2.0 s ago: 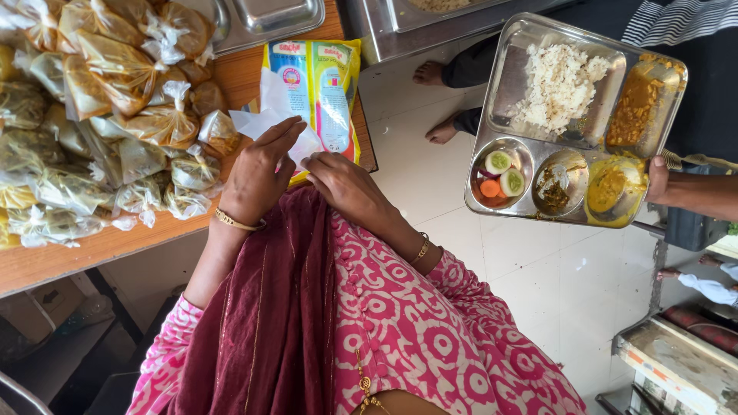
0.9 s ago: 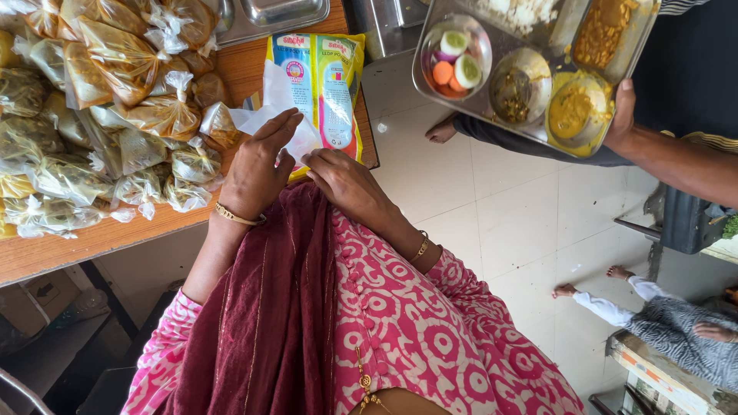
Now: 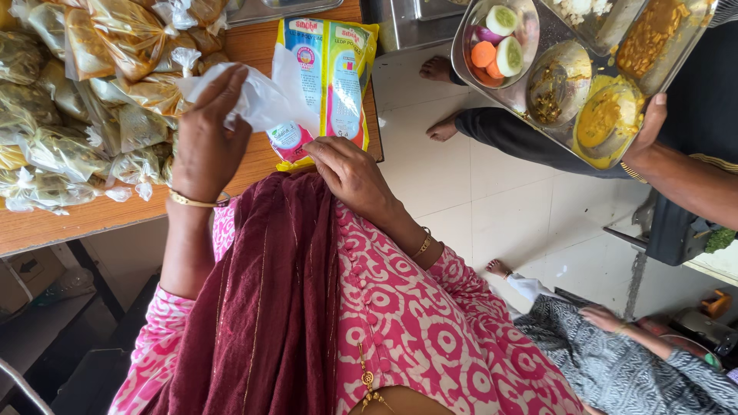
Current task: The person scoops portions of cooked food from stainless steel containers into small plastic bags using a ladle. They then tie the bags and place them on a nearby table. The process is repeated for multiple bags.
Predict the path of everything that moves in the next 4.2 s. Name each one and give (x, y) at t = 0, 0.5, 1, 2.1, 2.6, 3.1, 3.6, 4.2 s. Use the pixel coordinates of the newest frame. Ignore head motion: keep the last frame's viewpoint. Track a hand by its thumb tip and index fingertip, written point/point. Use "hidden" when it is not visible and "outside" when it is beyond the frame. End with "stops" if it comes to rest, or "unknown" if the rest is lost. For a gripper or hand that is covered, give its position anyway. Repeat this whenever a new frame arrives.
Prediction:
small clear plastic bag: (251, 98) (178, 80) (288, 151) (220, 193) (191, 193) (202, 188) stops
tied pouch of orange curry: (225, 108) (225, 108) (225, 108) (222, 72) (186, 96) (246, 133) stops
left hand: (234, 112)/(244, 65) (161, 108)/(141, 51) (278, 169)/(276, 125) (198, 177)/(203, 168) (181, 149)/(170, 128) (189, 142)/(173, 112) (192, 150)/(178, 123) (190, 151)/(177, 128)
right hand: (315, 160)/(306, 144) (317, 152)/(313, 142) (297, 155)/(290, 120) (236, 74)/(238, 61) (221, 102)/(213, 93) (226, 81)/(231, 81) (268, 55)/(275, 61) (242, 52)/(226, 44)

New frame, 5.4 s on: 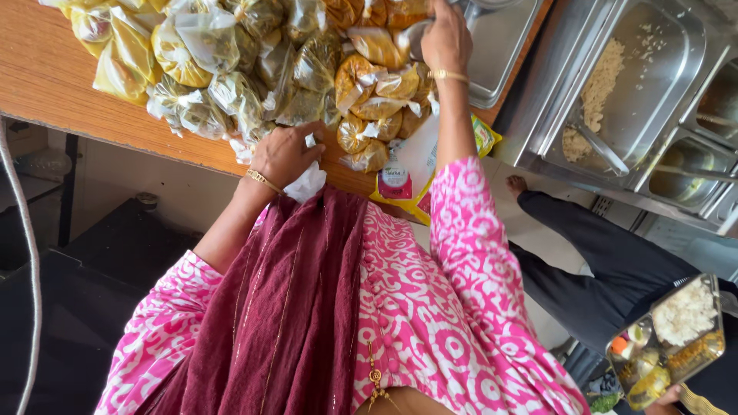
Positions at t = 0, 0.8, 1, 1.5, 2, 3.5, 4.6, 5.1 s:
small clear plastic bag: (304, 182) (322, 160) (323, 142) (385, 127) (422, 212) (441, 307) (441, 303) (437, 302)
tied pouch of orange curry: (409, 12) outside outside (406, 39) hidden hidden hidden hidden
left hand: (323, 149)/(320, 137) (310, 133)/(322, 118) (301, 127)/(319, 124) (369, 164)/(407, 145) (408, 235)/(441, 236) (436, 328)/(458, 336) (435, 328)/(455, 333) (431, 330)/(451, 332)
right hand: (428, 30)/(425, 28) outside outside (376, 162)/(381, 148) (402, 231)/(409, 223) (422, 325)/(428, 319) stops

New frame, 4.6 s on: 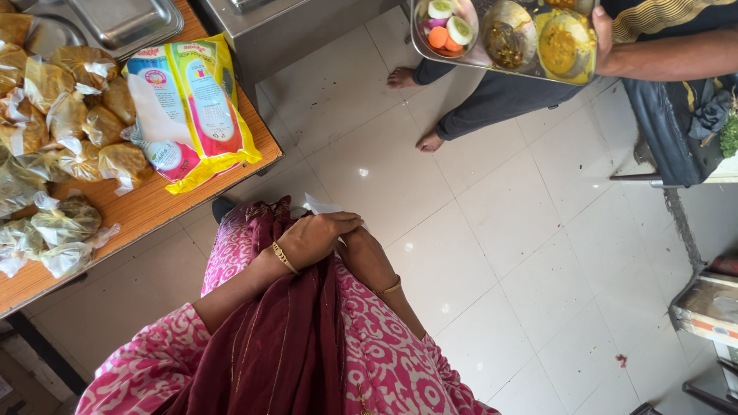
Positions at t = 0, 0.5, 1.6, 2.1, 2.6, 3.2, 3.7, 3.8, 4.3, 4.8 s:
small clear plastic bag: (323, 209) (319, 212) (319, 212) (319, 211) (319, 212) (318, 213) (315, 214) (316, 215) stops
right hand: (336, 243)/(337, 232) (334, 246)/(334, 234) (335, 246)/(335, 234) (335, 245)/(336, 234) (336, 246)/(337, 235) (336, 247)/(337, 237) (333, 250)/(334, 240) (332, 251)/(333, 242) stops

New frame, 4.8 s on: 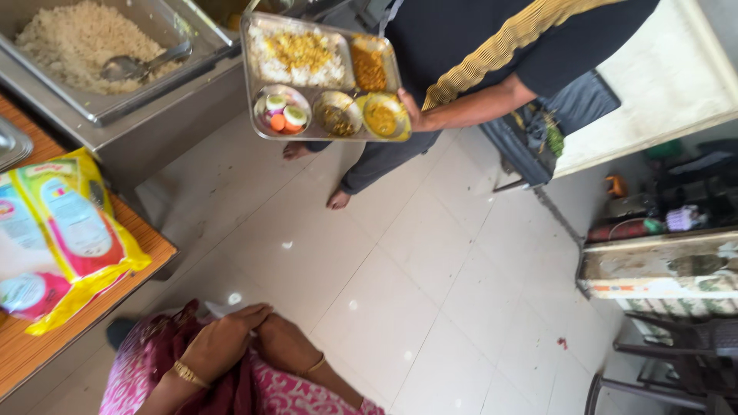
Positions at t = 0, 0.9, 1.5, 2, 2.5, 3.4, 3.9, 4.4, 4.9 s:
small clear plastic bag: (225, 310) (226, 310) (238, 282) (172, 242) (213, 238) (219, 236) (228, 232) (236, 245) (239, 254)
left hand: (245, 332)/(272, 304) (251, 329)/(271, 305) (218, 293)/(228, 257) (160, 276)/(142, 243) (202, 270)/(198, 231) (211, 270)/(210, 229) (216, 267)/(218, 231) (229, 276)/(230, 236) (229, 285)/(234, 246)
right hand: (251, 339)/(252, 331) (256, 339)/(254, 327) (288, 310)/(309, 276) (456, 279)/(526, 319) (458, 285)/(525, 316) (421, 263)/(483, 276) (473, 319)/(539, 358) (380, 299)/(457, 302) (387, 281)/(391, 242)

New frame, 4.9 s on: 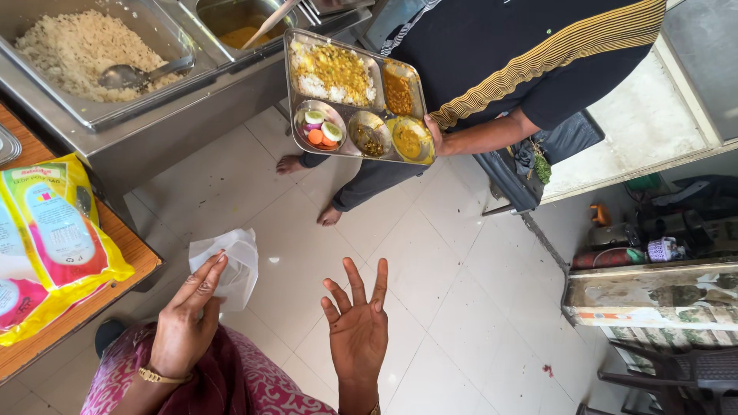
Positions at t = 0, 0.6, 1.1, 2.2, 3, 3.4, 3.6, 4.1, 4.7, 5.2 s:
small clear plastic bag: (227, 269) (242, 273) (246, 271) (261, 282) (275, 214) (230, 68) (209, 4) outside outside outside
left hand: (214, 300)/(223, 260) (229, 301)/(242, 261) (233, 297)/(243, 254) (259, 299)/(264, 256) (276, 247)/(296, 212) (219, 94)/(208, 47) (218, 41)/outside (141, 16)/outside outside outside
right hand: (376, 301)/(382, 262) (382, 313)/(416, 276) (290, 315)/(315, 272) (399, 295)/(386, 277) (284, 246)/(285, 234) (282, 83)/(282, 76) (255, 28)/(252, 22) outside outside outside

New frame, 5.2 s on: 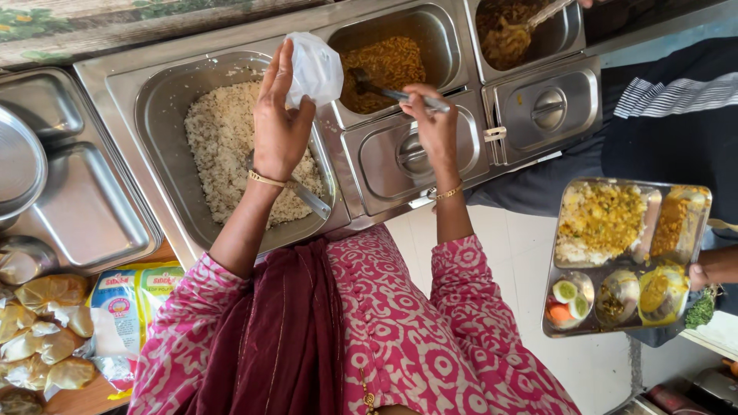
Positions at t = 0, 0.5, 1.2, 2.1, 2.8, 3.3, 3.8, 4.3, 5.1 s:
small clear plastic bag: (312, 69) (350, 42) (381, 51) (325, 54) (344, 64) (350, 80) (398, 205) (405, 274) (419, 295)
long-handled steel ladle: (394, 95) (456, 124) (430, 120) (382, 121) (403, 134) (415, 118) (403, 114) (403, 114) hidden
left hand: (302, 103)/(283, 39) (341, 73)/(333, 6) (386, 85)/(365, 16) (342, 81)/(298, 19) (356, 91)/(323, 33) (348, 100)/(335, 64) (370, 212)/(382, 195) (407, 278)/(416, 266) (423, 305)/(430, 289)
right hand: (414, 95)/(410, 89) (511, 164)/(510, 155) (446, 205)/(440, 197) (383, 127)/(378, 117) (432, 207)/(426, 196) (437, 134)/(434, 126) (414, 203)/(419, 194) (402, 281)/(415, 265) (465, 297)/(467, 293)

